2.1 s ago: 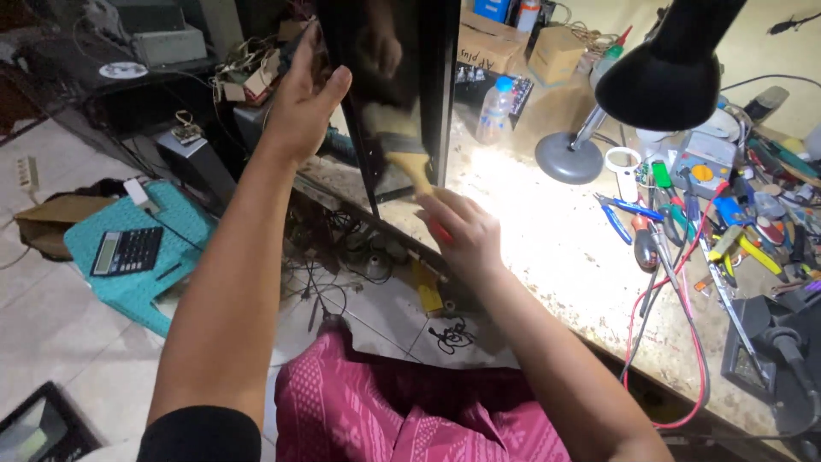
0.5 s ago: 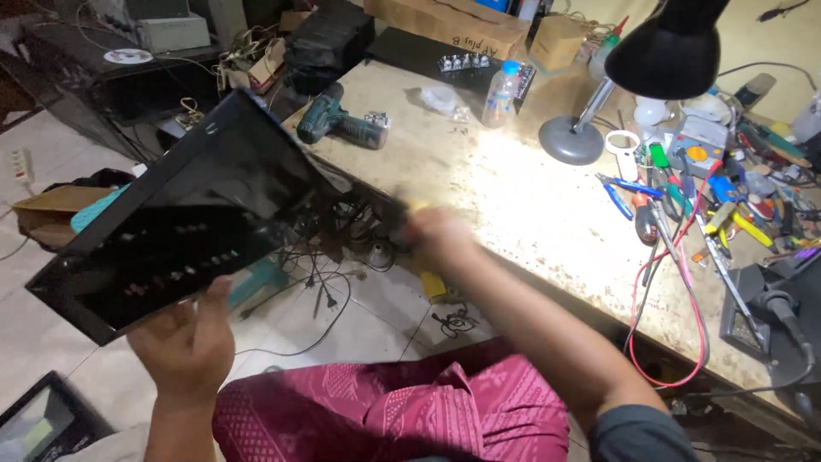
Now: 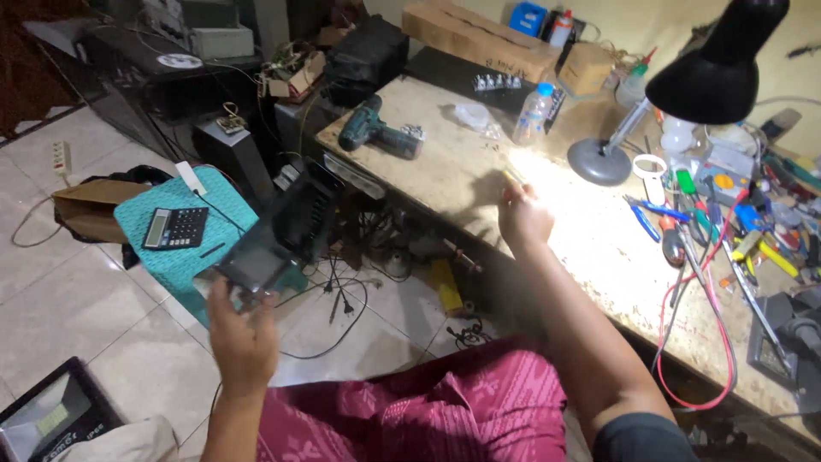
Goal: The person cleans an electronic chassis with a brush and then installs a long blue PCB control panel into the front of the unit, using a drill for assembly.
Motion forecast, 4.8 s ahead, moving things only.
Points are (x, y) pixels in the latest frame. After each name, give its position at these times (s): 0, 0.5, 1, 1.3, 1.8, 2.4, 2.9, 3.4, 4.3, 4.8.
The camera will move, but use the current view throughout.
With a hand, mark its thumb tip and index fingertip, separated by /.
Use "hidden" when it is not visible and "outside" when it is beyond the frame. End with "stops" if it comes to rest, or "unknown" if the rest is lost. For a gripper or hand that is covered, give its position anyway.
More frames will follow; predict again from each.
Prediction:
black metal chassis with blue front panel: (272, 237) (266, 238) (218, 205) (255, 170) (424, 174) (478, 191) (527, 220) (560, 229) (545, 195) (545, 195)
paintbrush with yellow and red handle: (513, 180) (406, 237) (425, 251) (534, 269) (736, 243) (723, 246) stops
left hand: (268, 295)/(235, 273) (267, 298)/(228, 280) (231, 278)/(178, 269) (233, 232)/(208, 221) (385, 183)/(383, 193) (486, 126)/(477, 140) (583, 196)/(580, 197) (630, 184)/(639, 169) (406, 256)/(401, 239) unknown
right hand: (499, 198)/(499, 200) (413, 264)/(413, 255) (433, 284)/(430, 276) (539, 296)/(534, 282) (716, 270)/(723, 252) (648, 268)/(656, 255) (556, 256)/(565, 252) (544, 260)/(553, 252) (540, 190)/(544, 184) (504, 141)/(506, 147)

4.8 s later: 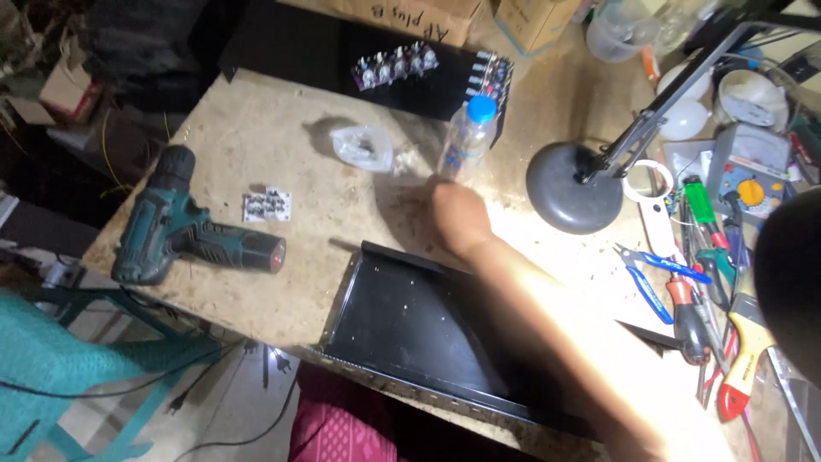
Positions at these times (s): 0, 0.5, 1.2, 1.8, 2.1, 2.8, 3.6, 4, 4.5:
small brass standoff: hidden hidden (443, 348) (442, 356) (434, 349) (436, 343) (460, 319) hidden hidden
right hand: (418, 204)/(423, 201) (426, 204)/(428, 205) (453, 357)/(454, 335) (441, 369)/(457, 345) (440, 360)/(446, 335) (438, 359)/(444, 351) (468, 330)/(480, 313) (476, 365)/(491, 332) outside

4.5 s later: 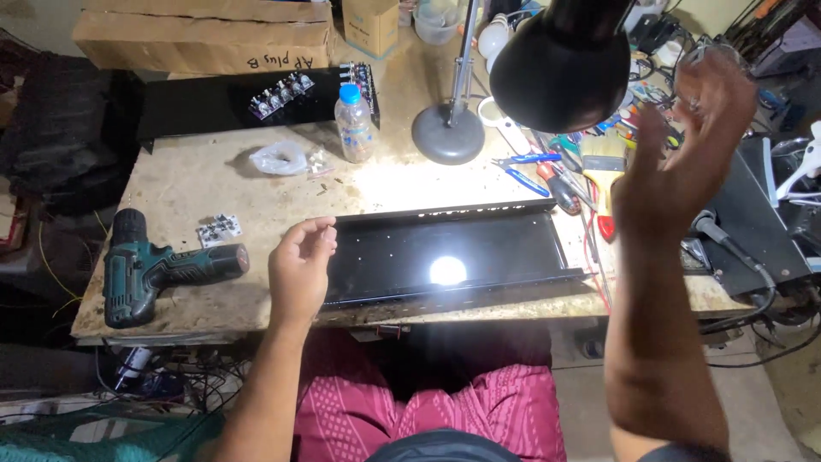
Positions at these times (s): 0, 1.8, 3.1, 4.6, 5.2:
black desk lamp with round grey base: (448, 133) hidden (437, 95) stops
right hand: (664, 102)/(701, 63) (476, 188)/(474, 177) (424, 247)/(421, 241) (438, 257)/(439, 258) (436, 246)/(436, 246)

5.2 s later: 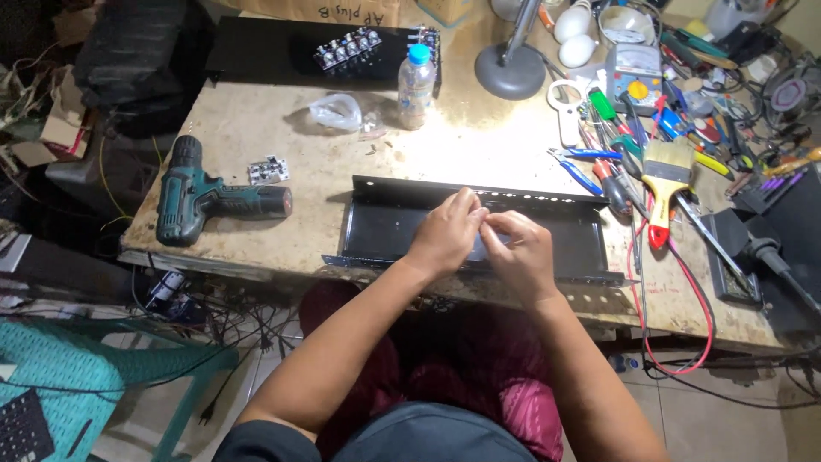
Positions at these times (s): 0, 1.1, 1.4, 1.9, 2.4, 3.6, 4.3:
black metal chassis with blue front panel: (475, 231) (475, 231) (475, 231) (475, 233) (470, 213) (469, 146) (484, 155)
left hand: (484, 211)/(474, 215) (468, 201)/(455, 212) (457, 205)/(444, 213) (393, 209)/(375, 225) (360, 190)/(343, 214) (405, 182)/(414, 202) (419, 178)/(422, 202)
right hand: (481, 223)/(480, 224) (460, 219)/(459, 220) (455, 224)/(454, 220) (470, 249)/(467, 247) (459, 177)/(455, 173) (507, 120)/(503, 119) (447, 244)/(445, 242)

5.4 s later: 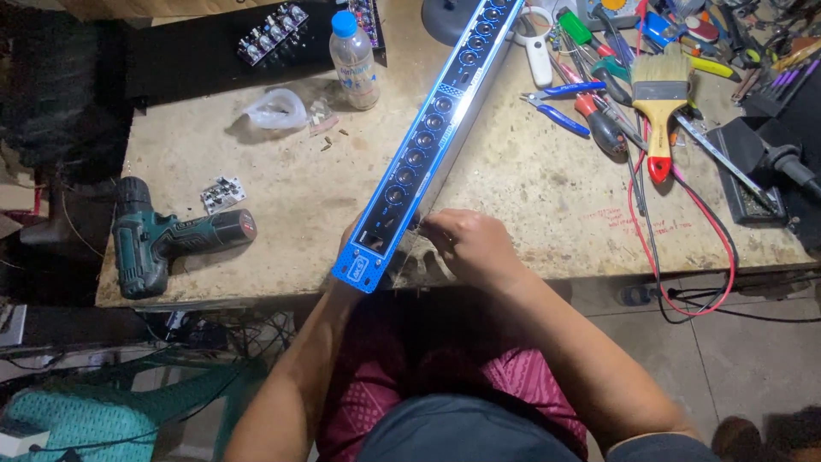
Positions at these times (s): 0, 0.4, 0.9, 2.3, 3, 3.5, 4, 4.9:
long screwdriver with red and black handle: (586, 107) (586, 107) (586, 107) (586, 107) (586, 107) (586, 107) (586, 107) (643, 95)
left hand: (373, 203)/(385, 206) (368, 209)/(376, 210) (346, 225)/(351, 227) (357, 241)/(354, 238) (387, 219)/(377, 214) (361, 213)/(359, 213) (349, 242)/(349, 242) (466, 266)/(464, 268)
right hand: (430, 232)/(426, 232) (431, 233)/(425, 232) (433, 225)/(432, 229) (423, 225)/(417, 228) (424, 219)/(424, 223) (440, 217)/(443, 220) (483, 211)/(485, 211) (651, 119)/(666, 116)

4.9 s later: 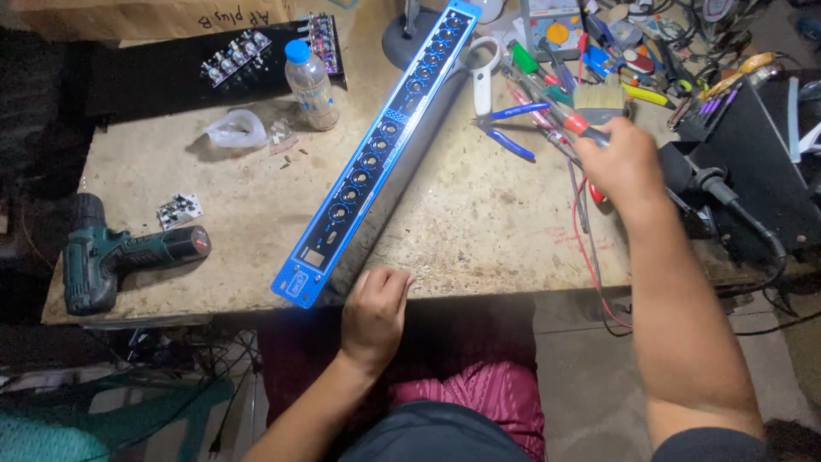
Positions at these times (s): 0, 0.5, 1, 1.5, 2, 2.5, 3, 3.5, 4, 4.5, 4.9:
long screwdriver with red and black handle: (573, 122) (647, 216) (587, 276) (562, 292) (535, 292) (505, 313) (503, 318) (507, 309) (505, 318) (510, 331) (500, 316)
left hand: (409, 282)/(407, 283) (416, 241)/(412, 228) (395, 236)/(404, 235) (409, 237)/(404, 240) (406, 229)/(403, 238) (420, 245)/(419, 234) (416, 247)/(407, 235) (415, 241)/(414, 233) (415, 244)/(412, 237) (418, 266)/(415, 259) (405, 274)/(407, 276)
right hand: (581, 144)/(597, 141) (683, 301)/(681, 292) (616, 359)/(606, 341) (594, 356)/(581, 346) (568, 361)/(560, 347) (550, 370)/(539, 355) (547, 372)/(539, 354) (553, 364)/(546, 346) (552, 369)/(544, 350) (556, 374)/(547, 355) (539, 357)/(532, 339)

